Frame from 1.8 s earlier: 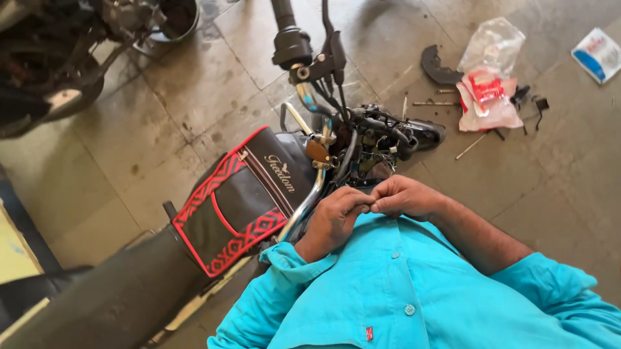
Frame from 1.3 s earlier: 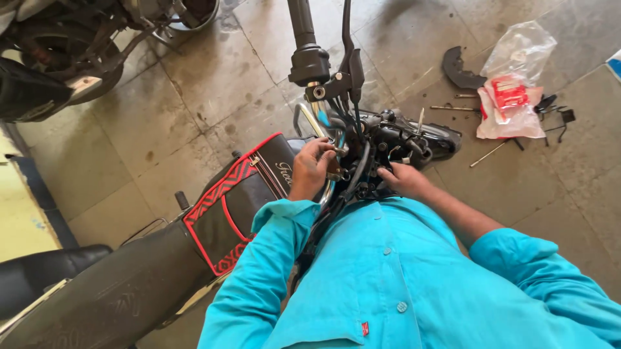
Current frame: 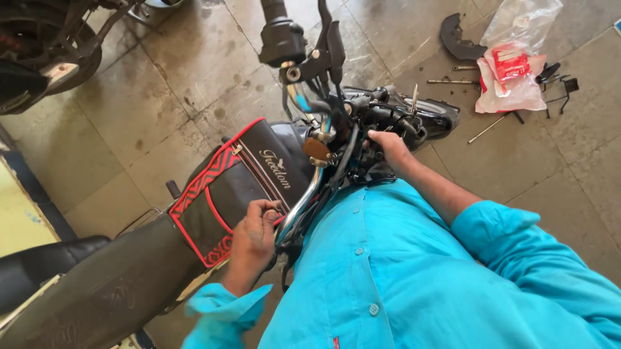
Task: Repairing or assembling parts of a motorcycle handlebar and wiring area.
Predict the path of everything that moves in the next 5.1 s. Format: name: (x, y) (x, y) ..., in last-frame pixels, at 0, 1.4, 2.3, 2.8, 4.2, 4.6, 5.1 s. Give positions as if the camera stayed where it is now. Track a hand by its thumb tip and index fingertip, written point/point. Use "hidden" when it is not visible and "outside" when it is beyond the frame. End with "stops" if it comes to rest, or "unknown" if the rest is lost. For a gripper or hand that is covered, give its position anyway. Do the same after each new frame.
chrome motorcycle handlebar: (323, 151) (309, 134) (312, 141) (312, 138) (311, 137) (311, 132) (313, 132)
left hand: (267, 206)/(268, 202) (327, 127)/(323, 121) (332, 124)/(329, 118) (332, 122)/(330, 114) (333, 130)/(334, 121) (337, 123)/(333, 112) (336, 128)/(333, 120)
right hand: (371, 130)/(368, 146) (353, 129)/(358, 140) (352, 124)/(351, 137) stops

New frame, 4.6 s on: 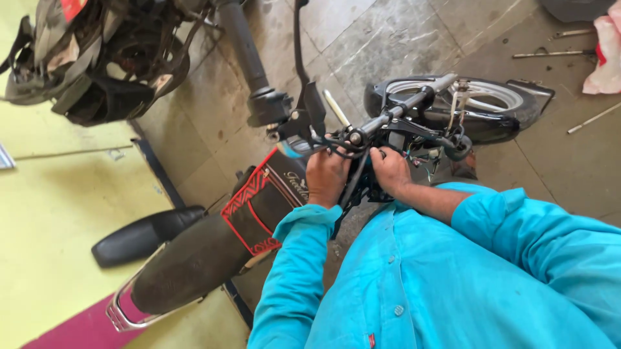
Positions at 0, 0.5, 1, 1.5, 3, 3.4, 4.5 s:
left hand: (350, 153)/(346, 142) (351, 157)/(349, 148) (351, 156)/(349, 150) (349, 160)/(347, 155) (346, 156)/(348, 150) (349, 163)/(344, 154) (345, 157)/(345, 157)

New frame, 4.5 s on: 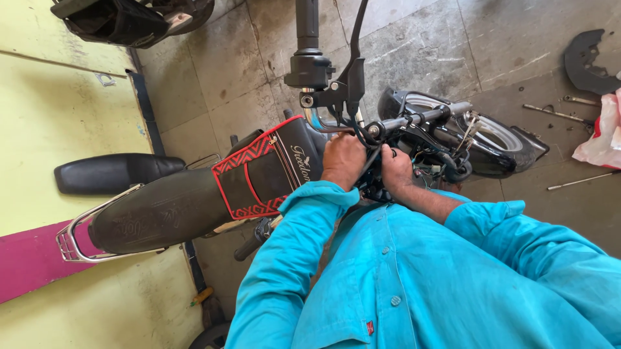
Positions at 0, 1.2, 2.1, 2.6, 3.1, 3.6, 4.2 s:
chrome motorcycle handlebar: (342, 145) (326, 170) (318, 167) (341, 155) (337, 160) stops
left hand: (359, 143)/(359, 144) (341, 241)/(336, 226) (293, 232)/(278, 214) (338, 207)/(335, 195) (316, 204)/(318, 197) (313, 218)/(308, 209) (317, 216)/(310, 210)
right hand: (384, 145)/(384, 157) (425, 186)/(420, 178) (364, 197)/(362, 193) (409, 179)/(402, 178) (406, 171)/(398, 170) (412, 172)/(404, 170) (402, 165)/(399, 166)

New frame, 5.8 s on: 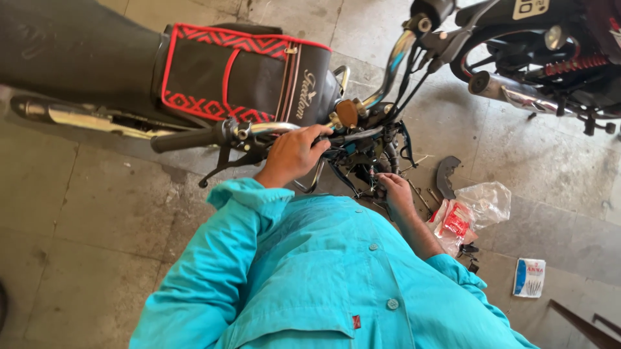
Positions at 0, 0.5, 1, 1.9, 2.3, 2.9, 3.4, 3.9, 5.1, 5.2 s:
chrome motorcycle handlebar: (349, 115) (350, 116) (349, 116) (374, 105) (365, 110) (364, 107) (363, 108) (358, 112) (353, 119) (349, 119)
left hand: (329, 144)/(328, 132) (330, 143)/(329, 135) (330, 142)/(331, 134) (380, 118)/(375, 118) (379, 117)/(376, 119) (376, 123)/(370, 123) (375, 122)/(370, 122) (379, 128)/(369, 126) (367, 178)/(368, 169) (358, 178)/(358, 172)
right hand: (381, 176)/(376, 177) (384, 176)/(379, 172) (389, 172)/(383, 165) (406, 133)/(382, 139) (404, 128)/(381, 139) (401, 129)/(378, 141) (400, 129)/(377, 144) (392, 130)/(376, 148) (406, 158)/(393, 171) (405, 157)/(392, 170)

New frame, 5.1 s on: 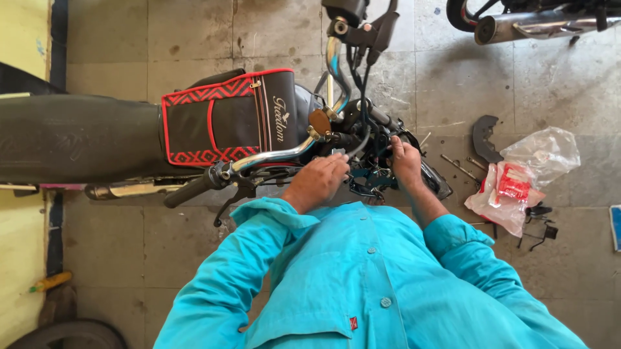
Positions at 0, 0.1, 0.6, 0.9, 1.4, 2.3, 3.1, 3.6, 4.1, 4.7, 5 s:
chrome motorcycle handlebar: (325, 124) (324, 125) (328, 124) (328, 123) (327, 124) (341, 117) (330, 130) (339, 114) (337, 118) (337, 115) (341, 112)
left hand: (345, 176)/(344, 168) (342, 177)/(342, 170) (330, 175)/(330, 166) (327, 183)/(325, 173) (329, 178)/(327, 170) (341, 111)/(345, 112) (296, 121)/(293, 123) (348, 119)/(343, 108) (350, 119)/(345, 119) (350, 115)/(348, 114) (351, 112)/(351, 111)
right hand: (393, 137)/(388, 152) (393, 136)/(387, 151) (381, 133)/(380, 142) (377, 125)/(376, 136) (372, 130)/(369, 137) (365, 126)/(367, 136) (357, 128)/(364, 134) (360, 126)/(365, 133) (357, 126)/(364, 135) stops

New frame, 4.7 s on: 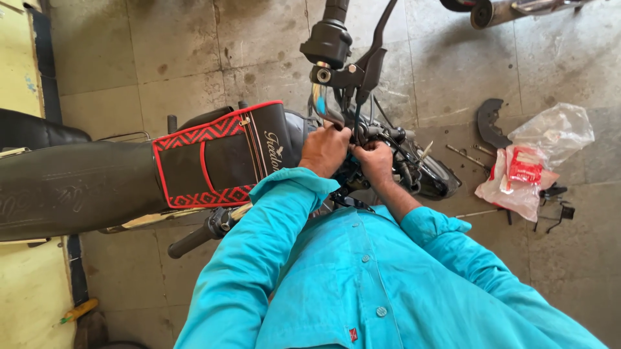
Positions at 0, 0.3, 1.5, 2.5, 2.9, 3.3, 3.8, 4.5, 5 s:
chrome motorcycle handlebar: (332, 141) (335, 137) (337, 133) (337, 132) (337, 131) (335, 133) (334, 132) (317, 149) (307, 162)
left hand: (345, 141)/(343, 139) (345, 137)/(345, 136) (352, 138)/(348, 133) (351, 140)/(350, 132) (354, 143)/(355, 130) (351, 139)/(348, 133) (347, 132)/(345, 131) (312, 206)/(303, 181) (302, 210)/(301, 199)
right hand: (351, 146)/(362, 154) (351, 145)/(362, 154) (356, 141)/(365, 152) (367, 143)/(368, 145) (367, 142)/(368, 144) (366, 142)/(366, 145) (362, 142)/(364, 144) (369, 139)/(372, 157) (373, 191)/(369, 185)

